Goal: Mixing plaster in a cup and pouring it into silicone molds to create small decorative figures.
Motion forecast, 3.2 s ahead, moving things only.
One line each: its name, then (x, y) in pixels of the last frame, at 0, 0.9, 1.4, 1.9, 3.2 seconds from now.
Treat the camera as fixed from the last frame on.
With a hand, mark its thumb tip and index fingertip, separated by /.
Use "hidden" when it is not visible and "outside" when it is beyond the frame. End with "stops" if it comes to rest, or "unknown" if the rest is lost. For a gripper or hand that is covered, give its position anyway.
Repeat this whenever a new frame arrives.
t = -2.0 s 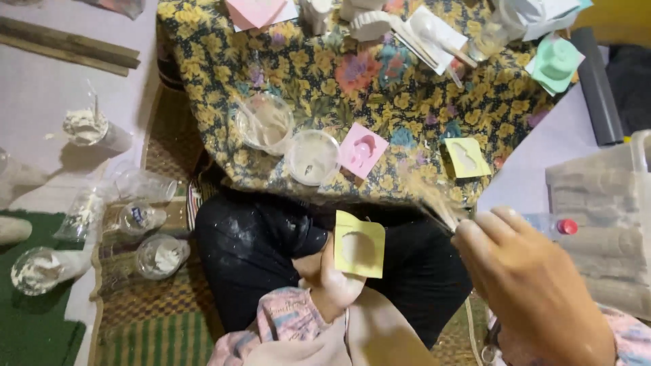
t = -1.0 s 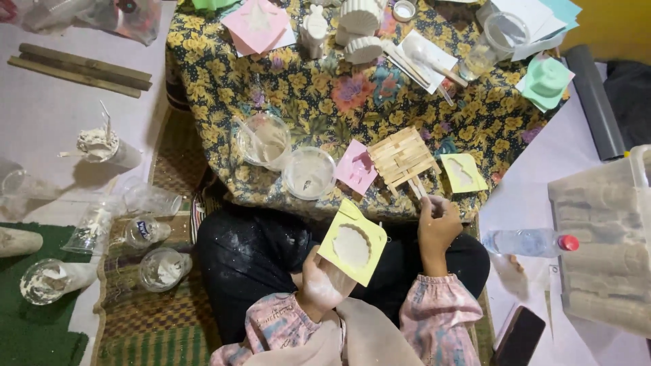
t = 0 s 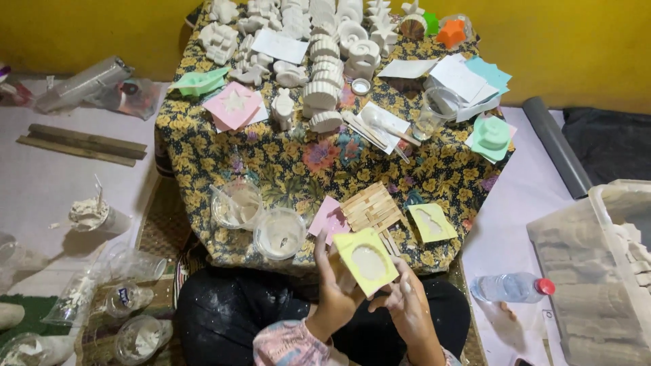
yellow silicone mold with round cavity: (365, 261) (342, 292) (270, 257) (189, 218) (348, 241)
white paper card: (280, 46) (280, 46) (280, 46) (267, 62) (337, 266)
left hand: (374, 287)/(323, 233) (343, 326)/(333, 275) unknown
right hand: (407, 273)/(384, 256) (368, 281)/(356, 286) (313, 93)/(313, 83) (286, 66)/(293, 75) (352, 274)/(352, 262)

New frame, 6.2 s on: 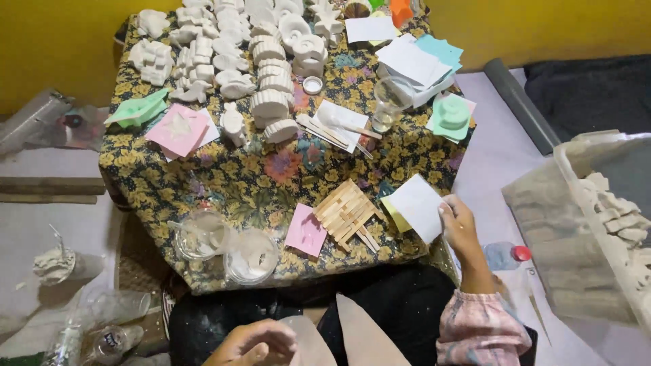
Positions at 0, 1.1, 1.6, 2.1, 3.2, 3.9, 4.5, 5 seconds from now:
yellow silicone mold with elongated cavity: (395, 213) (402, 222) hidden hidden (344, 81) stops
white paper card: (420, 206) (415, 211) (331, 45) (354, 68) (360, 75) stops
clear plastic mixing cup with plaster: (201, 235) (201, 235) (201, 235) (201, 235) (204, 235) (229, 287) (248, 296) (242, 261)
clear plastic cup with powder residue: (250, 256) (250, 256) (250, 256) (250, 256) (270, 264) (301, 285) (278, 283) (256, 256)
clear plastic spoon: (187, 232) (187, 232) (187, 232) (187, 232) (187, 231) (213, 293) hidden hidden
left hand: (265, 345)/(291, 337) (302, 313)/(315, 305) (283, 317)/(290, 304) (260, 316)/(268, 304) (229, 267)/(173, 258) (246, 272)/(196, 270) (262, 294)/(224, 277) (266, 263)/(223, 246)
right hand: (442, 207)/(437, 209) (427, 207)/(424, 198) (340, 48)/(361, 35) (363, 64)/(382, 61) (253, 280)/(269, 242) (288, 284)/(293, 269) (283, 289)/(223, 268) (246, 254)/(217, 233)

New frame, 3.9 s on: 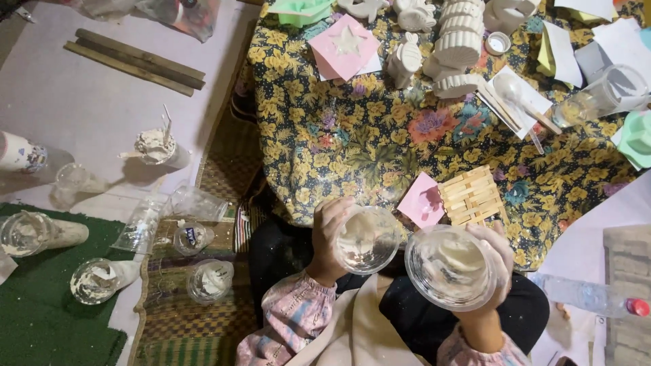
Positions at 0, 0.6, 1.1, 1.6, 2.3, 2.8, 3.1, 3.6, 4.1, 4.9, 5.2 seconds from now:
clear plastic mixing cup with plaster: (364, 240) (387, 258) (367, 216) (351, 210) (345, 209) (347, 207) (349, 201) (333, 199) (326, 190) (321, 180) (312, 190)
clear plastic cup with powder residue: (451, 266) (429, 257) (390, 217) (381, 192) (379, 181) (388, 187) (464, 150) (444, 202) (493, 231) (386, 168) (385, 171)
clear plastic spoon: (351, 242) hidden hidden hidden hidden hidden (339, 204) (320, 198) (314, 187) (306, 181) (300, 195)
left hand: (375, 230)/(348, 213) (401, 260)/(373, 230) (393, 226)/(362, 195) (398, 249)/(328, 188) (383, 211)/(339, 181) (396, 227)/(329, 184) (381, 221)/(336, 183) (364, 202)/(328, 184) (355, 203)/(322, 186) (355, 198)/(302, 182) (346, 188)/(288, 189)
right hand: (428, 258)/(484, 252) (447, 267)/(401, 224) (406, 214)/(377, 180) (388, 195)/(372, 180) (421, 279)/(466, 192) (397, 210)/(425, 155) (492, 215)/(514, 172) (359, 184)/(364, 177) (460, 275)/(487, 241) (401, 179)/(414, 179) (462, 233)/(478, 230)

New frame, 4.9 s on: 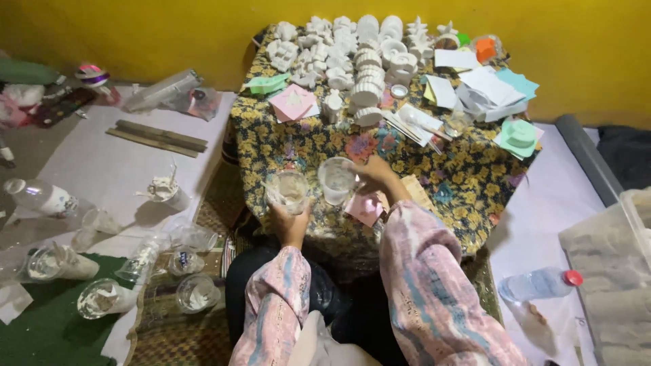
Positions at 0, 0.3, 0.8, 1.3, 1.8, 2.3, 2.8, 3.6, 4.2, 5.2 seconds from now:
woven bamboo hand fan: (415, 191) (415, 191) (406, 199) (535, 87) (514, 81) (494, 83) stops
clear plastic mixing cup with plaster: (288, 190) (283, 200) (283, 208) (309, 223) (299, 209) (320, 229) (339, 233) (354, 241) (359, 246) (346, 231)
clear plastic water cup: (468, 110) (468, 110) (468, 110) (468, 110) (468, 110) (471, 105) (452, 162) (387, 234) (386, 234) (471, 117)
clear plastic spoon: (277, 191) (273, 203) (272, 211) (303, 229) (288, 203) (309, 222) (327, 225) (342, 230) (346, 236) (334, 223)
left hand: (315, 202)/(273, 191) (309, 197)/(262, 196) (307, 206)/(270, 194) (316, 207)/(298, 191) (324, 206)/(306, 190) (347, 223)/(333, 204) (355, 231)/(341, 211) (367, 244)/(341, 215) (359, 243)/(343, 222) (365, 233)/(344, 209)
right hand: (339, 174)/(356, 182) (408, 227)/(423, 226) (421, 235)/(424, 238) (551, 114)/(548, 114) (553, 103)/(559, 99) (452, 105)/(481, 90) (426, 164)/(453, 142) (377, 246)/(381, 207) (378, 248)/(380, 210) (459, 123)/(477, 104)

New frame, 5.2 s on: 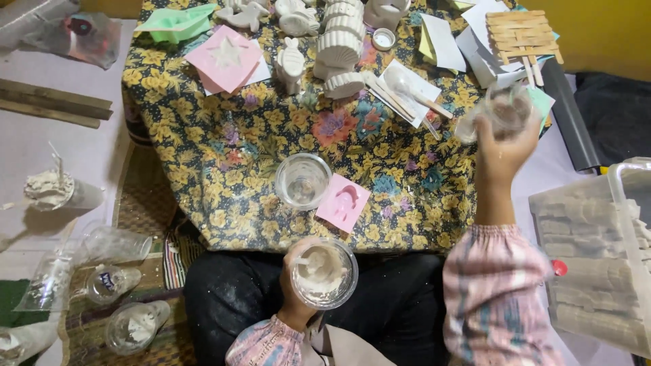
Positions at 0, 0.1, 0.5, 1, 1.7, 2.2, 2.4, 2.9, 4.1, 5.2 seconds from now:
clear plastic mixing cup with plaster: (322, 272) (326, 272) (333, 274) (342, 287) (347, 285) (350, 280) (349, 278) (370, 259) (382, 254) (380, 256)
clear plastic water cup: (498, 112) (503, 86) (481, 79) (468, 80) stops
clear plastic spoon: (305, 262) (308, 261) (315, 262) (328, 277) (352, 307) (369, 272) (373, 272) (376, 259) (380, 253) (376, 259)
left hand: (348, 272)/(318, 242) (349, 271)/(318, 241) (350, 274)/(327, 241) (350, 273)/(331, 247) (356, 285)/(334, 253) (357, 284)/(336, 253) (357, 285)/(333, 249) (378, 259)/(363, 230) (374, 248)/(369, 227) (369, 249)/(366, 226)
right hand: (480, 120)/(512, 94) (475, 89)/(516, 69) (458, 89)/(500, 68) (338, 279)/(329, 263) (370, 317)/(368, 310) (402, 270)/(406, 277) (407, 271)/(411, 276) (395, 267)/(387, 259) (395, 262)/(390, 246) (396, 261)/(391, 252)

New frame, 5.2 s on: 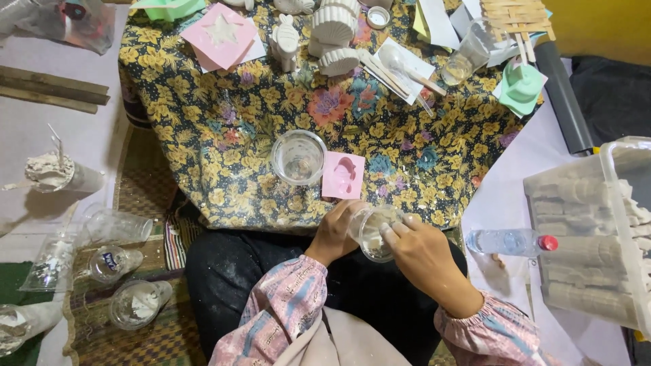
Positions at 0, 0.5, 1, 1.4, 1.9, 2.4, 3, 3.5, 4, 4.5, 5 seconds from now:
clear plastic mixing cup with plaster: (378, 233) (371, 236) (357, 246) (343, 253) (336, 252) (332, 248) (332, 256) (332, 258) (329, 256) stops
clear plastic spoon: (374, 234) (365, 241) (353, 249) (345, 244) (343, 244) (321, 252) (326, 251) (328, 254) (328, 245) (320, 263) (316, 268)
left hand: (368, 226)/(366, 203) (361, 239)/(362, 209) (354, 240)/(349, 214) (344, 236)/(335, 218) (333, 233)/(324, 217) (331, 234)/(318, 217) (331, 236)/(323, 221) (334, 240)/(323, 224) (332, 245)/(320, 222) (329, 242)/(319, 224) (328, 240)/(318, 225)
right hand: (394, 235)/(389, 226) (386, 258)/(375, 246) (365, 268)/(359, 258) (359, 259)/(350, 242) (364, 255)/(359, 249) (332, 271)/(326, 254) (342, 263)/(334, 250) (340, 257)/(330, 243) (350, 259)/(337, 242) (341, 282)/(331, 262) (336, 281)/(325, 263)

